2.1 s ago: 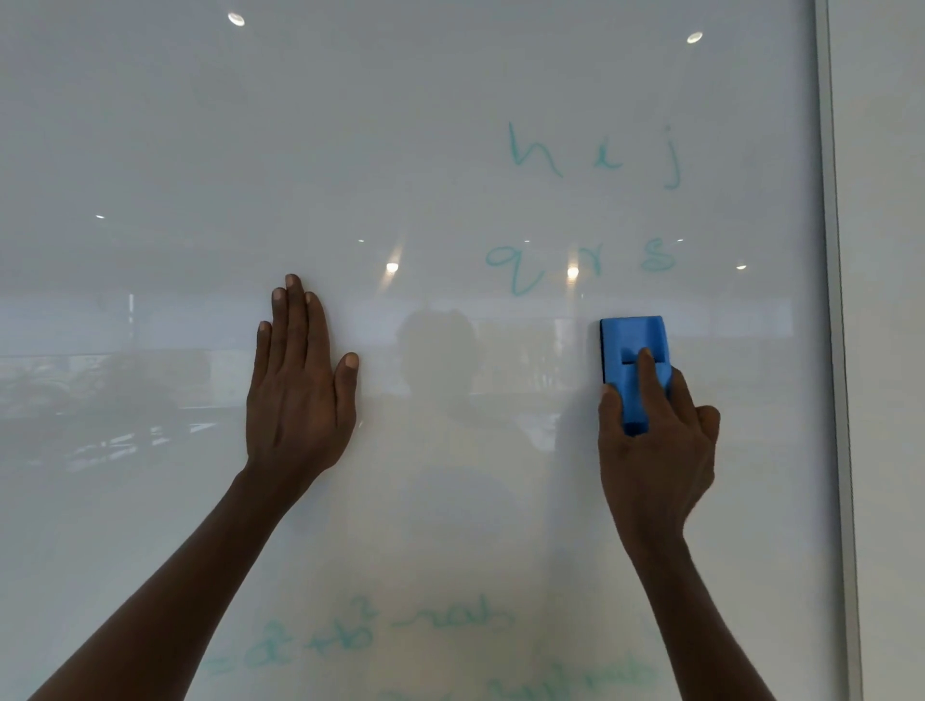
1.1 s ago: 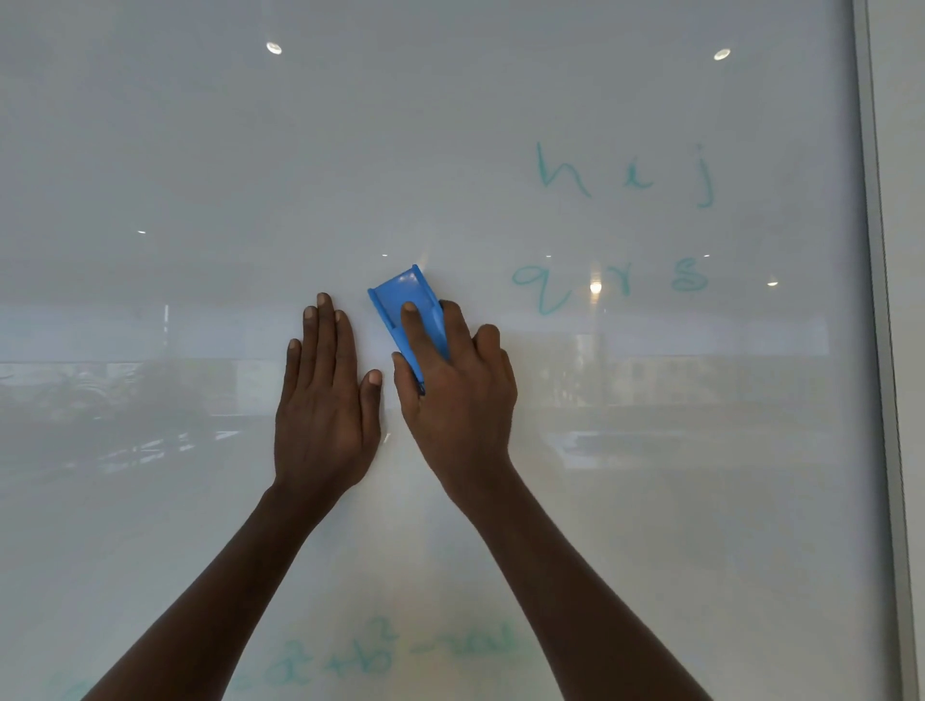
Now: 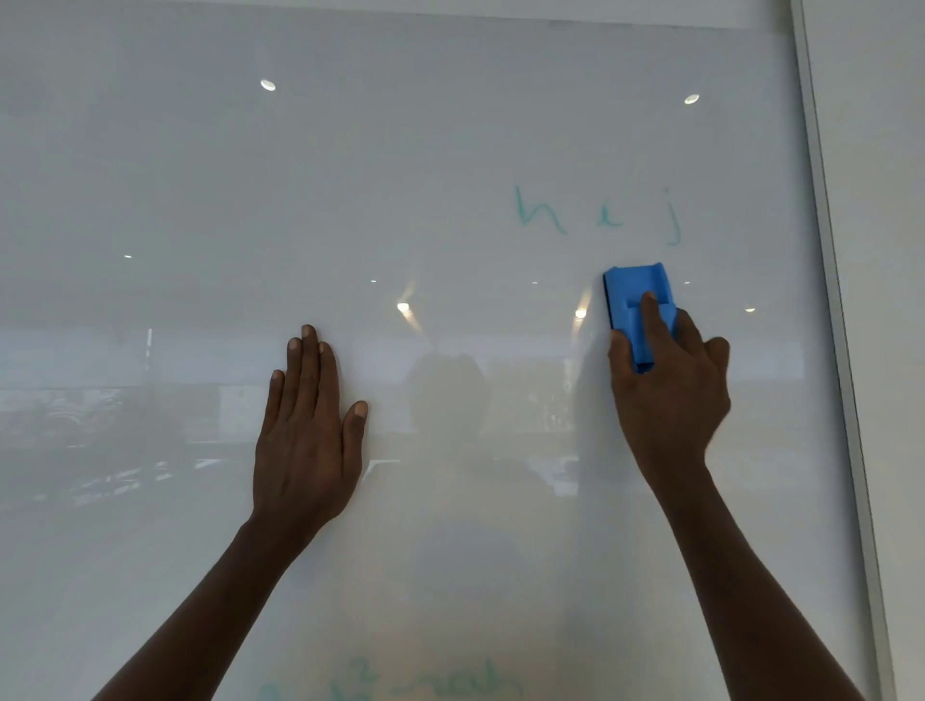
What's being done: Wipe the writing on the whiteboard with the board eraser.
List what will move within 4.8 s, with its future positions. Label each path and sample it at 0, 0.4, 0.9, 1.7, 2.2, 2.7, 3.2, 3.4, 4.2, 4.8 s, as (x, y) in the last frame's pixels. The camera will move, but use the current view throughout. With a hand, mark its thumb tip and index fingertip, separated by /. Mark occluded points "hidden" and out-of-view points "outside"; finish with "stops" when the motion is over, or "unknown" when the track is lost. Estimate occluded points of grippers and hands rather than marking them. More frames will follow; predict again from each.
blue board eraser: (640, 314) (664, 324) (493, 303) (434, 334) (624, 286) (688, 285) (692, 214) (686, 196) (428, 235) (584, 192)
left hand: (351, 400)/(315, 344) (355, 400)/(317, 344) (356, 401)/(317, 345) (373, 367)/(338, 305) (419, 315)/(376, 257) (422, 316)/(376, 256) (421, 316)/(375, 257) (421, 315)/(376, 256) (410, 316)/(376, 260) (411, 318)/(376, 259)
right hand: (624, 335)/(654, 298) (640, 334)/(681, 312) (473, 331)/(497, 294) (436, 370)/(442, 324) (616, 313)/(634, 269) (672, 304)/(705, 270) (678, 226)/(709, 198) (671, 203)/(705, 179) (423, 266)/(437, 223) (581, 216)/(596, 172)

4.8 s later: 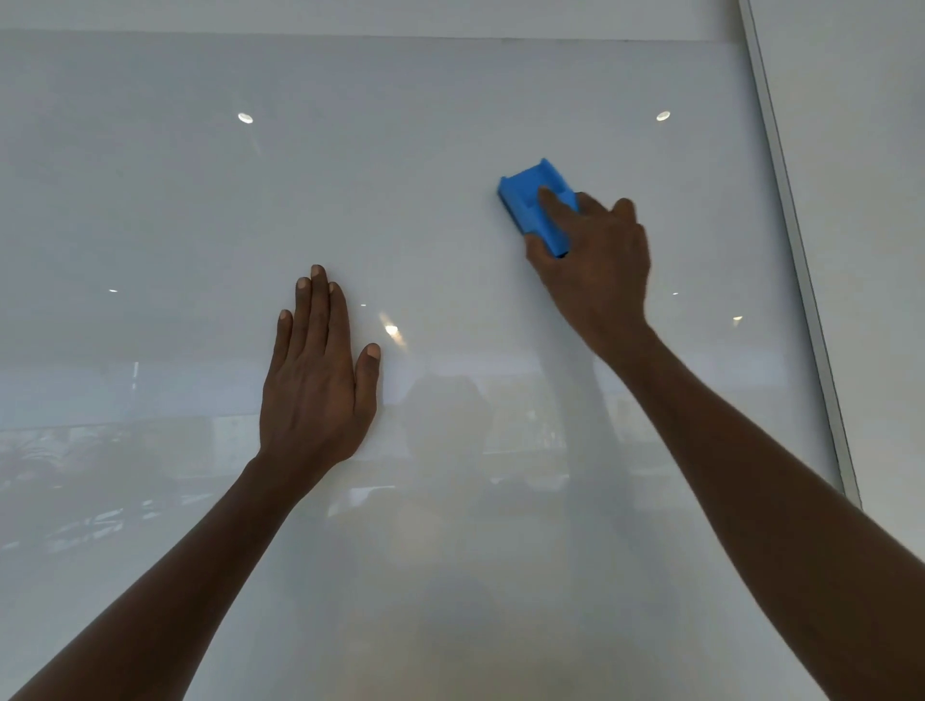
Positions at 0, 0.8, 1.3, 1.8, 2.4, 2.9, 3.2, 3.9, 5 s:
blue board eraser: (541, 205) (625, 274) (427, 376) (335, 515) (307, 557) (224, 610) (120, 656) outside outside
left hand: (363, 344)/(325, 283) (360, 348)/(325, 287) (268, 430)/(234, 364) (183, 539)/(142, 472) (173, 553)/(133, 479) outside outside outside outside
right hand: (538, 230)/(552, 185) (610, 285)/(643, 254) (418, 406)/(433, 361) (329, 548)/(332, 499) (304, 593)/(309, 538) (204, 642)/(240, 584) (93, 687)/(137, 630) outside outside

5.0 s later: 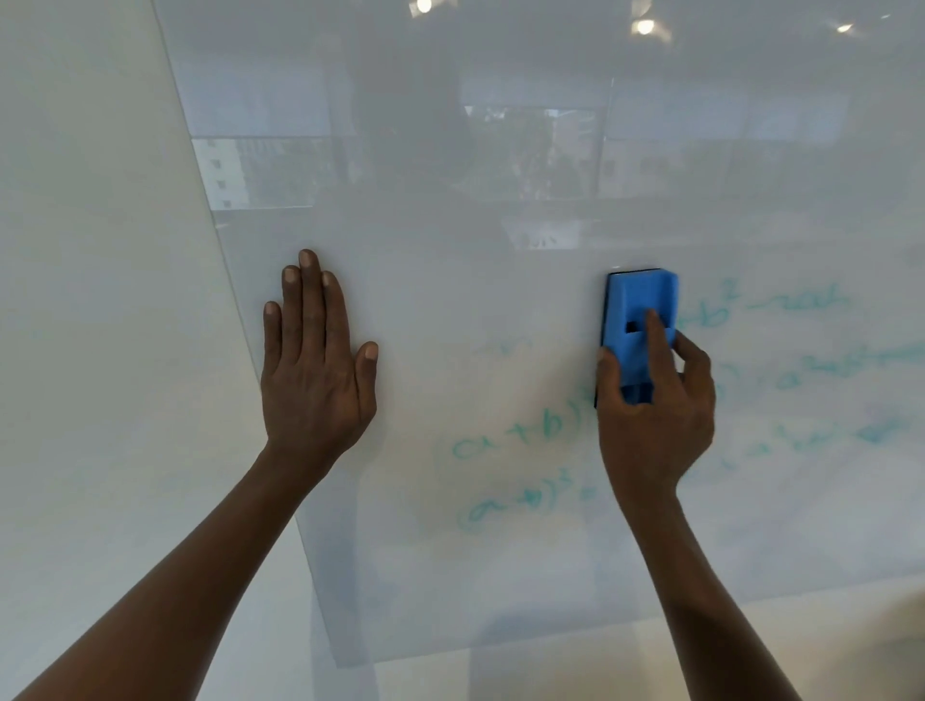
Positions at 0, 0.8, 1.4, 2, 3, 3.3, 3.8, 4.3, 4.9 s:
blue board eraser: (637, 334) (460, 363) (455, 416) (614, 420) (439, 462) (425, 493) (483, 497) (604, 484) (565, 471)
left hand: (360, 334)/(311, 268) (360, 333)/(310, 270) (359, 338)/(307, 275) (362, 346)/(310, 287) (368, 382)/(319, 328) stops
right hand: (612, 349)/(654, 314) (435, 383)/(465, 346) (446, 438)/(459, 403) (589, 429)/(628, 404) (411, 483)/(447, 445) (399, 516)/(432, 478) (471, 516)/(489, 485) (577, 495)/(616, 473) (553, 457)/(596, 455)

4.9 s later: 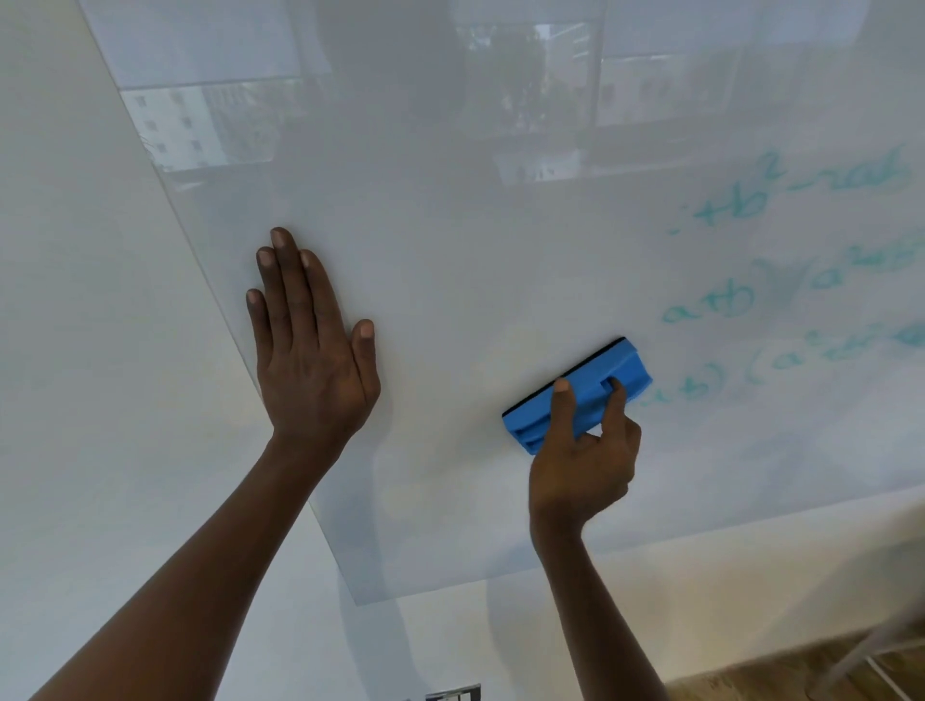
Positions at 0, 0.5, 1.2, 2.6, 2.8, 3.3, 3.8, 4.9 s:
blue board eraser: (578, 395) (450, 315) (641, 281) (794, 205) (696, 258) (695, 264) (856, 169) (711, 275)
left hand: (352, 309)/(287, 250) (354, 310)/(285, 250) (540, 308)/(494, 247) (538, 310)/(491, 253) stops
right hand: (565, 380)/(611, 376) (429, 348)/(460, 299) (626, 311)/(647, 267) (758, 224)/(806, 180) (668, 280)/(700, 238) (683, 291)/(697, 249) (820, 192)/(873, 145) (680, 295)/(720, 253)

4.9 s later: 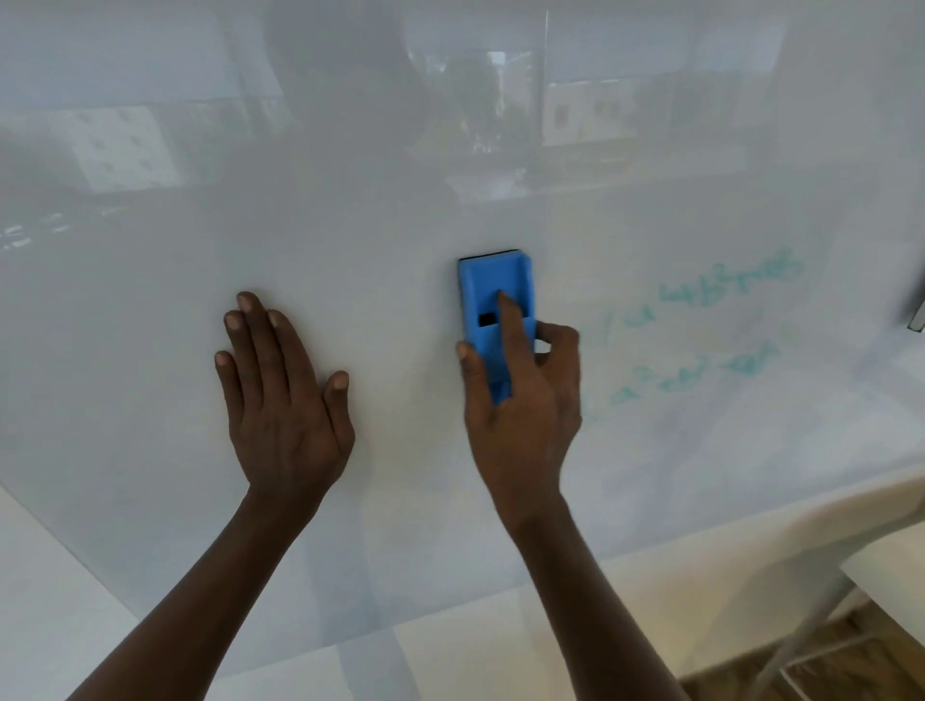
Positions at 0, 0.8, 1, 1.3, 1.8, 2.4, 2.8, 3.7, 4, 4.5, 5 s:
blue board eraser: (497, 321) (418, 472) (441, 464) (526, 427) (629, 409) (531, 432) (446, 449) (669, 289) (732, 279) (651, 317) (531, 411)
left hand: (328, 364)/(254, 311) (359, 429)/(307, 385) (360, 429)/(308, 384) (360, 431)/(308, 386) (361, 431)/(309, 387) (362, 431)/(311, 388) (363, 428)/(309, 386) (473, 361)/(425, 309) (474, 361)/(423, 311) (473, 364)/(425, 313) (462, 366)/(423, 316)
right hand: (467, 342)/(505, 298) (402, 498)/(418, 462) (441, 485)/(443, 456) (514, 446)/(530, 412) (611, 410)/(653, 388) (503, 434)/(548, 406) (436, 471)/(452, 434) (651, 319)/(678, 272) (703, 293)/(746, 252) (624, 332)/(661, 295) (522, 443)/(535, 401)

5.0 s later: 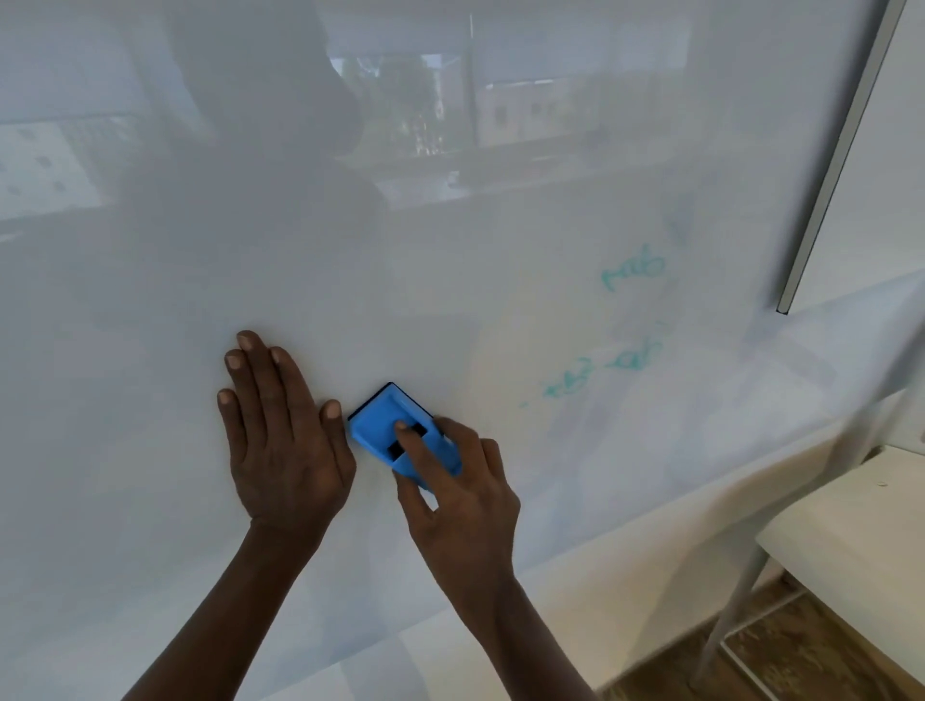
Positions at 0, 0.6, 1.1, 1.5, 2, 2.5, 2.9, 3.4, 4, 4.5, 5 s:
blue board eraser: (403, 437) (521, 393) (624, 348) (607, 364) (531, 344) (615, 271) (667, 289) (662, 340) (638, 386) (659, 301) (661, 156)
left hand: (319, 397)/(255, 349) (417, 361)/(365, 309) (431, 353)/(370, 303) (431, 353)/(373, 305) (433, 354)/(373, 305) (430, 357)/(371, 309) (429, 358)/(370, 310) (432, 357)/(373, 309) stops
right hand: (398, 472)/(404, 425) (512, 420)/(526, 377) (607, 371)/(632, 332) (590, 367)/(627, 339) (509, 363)/(541, 320) (592, 292)/(629, 252) (652, 285)/(696, 258) (662, 329)/(702, 323) (663, 361)/(648, 382) (690, 271)/(666, 310) (667, 124)/(713, 111)

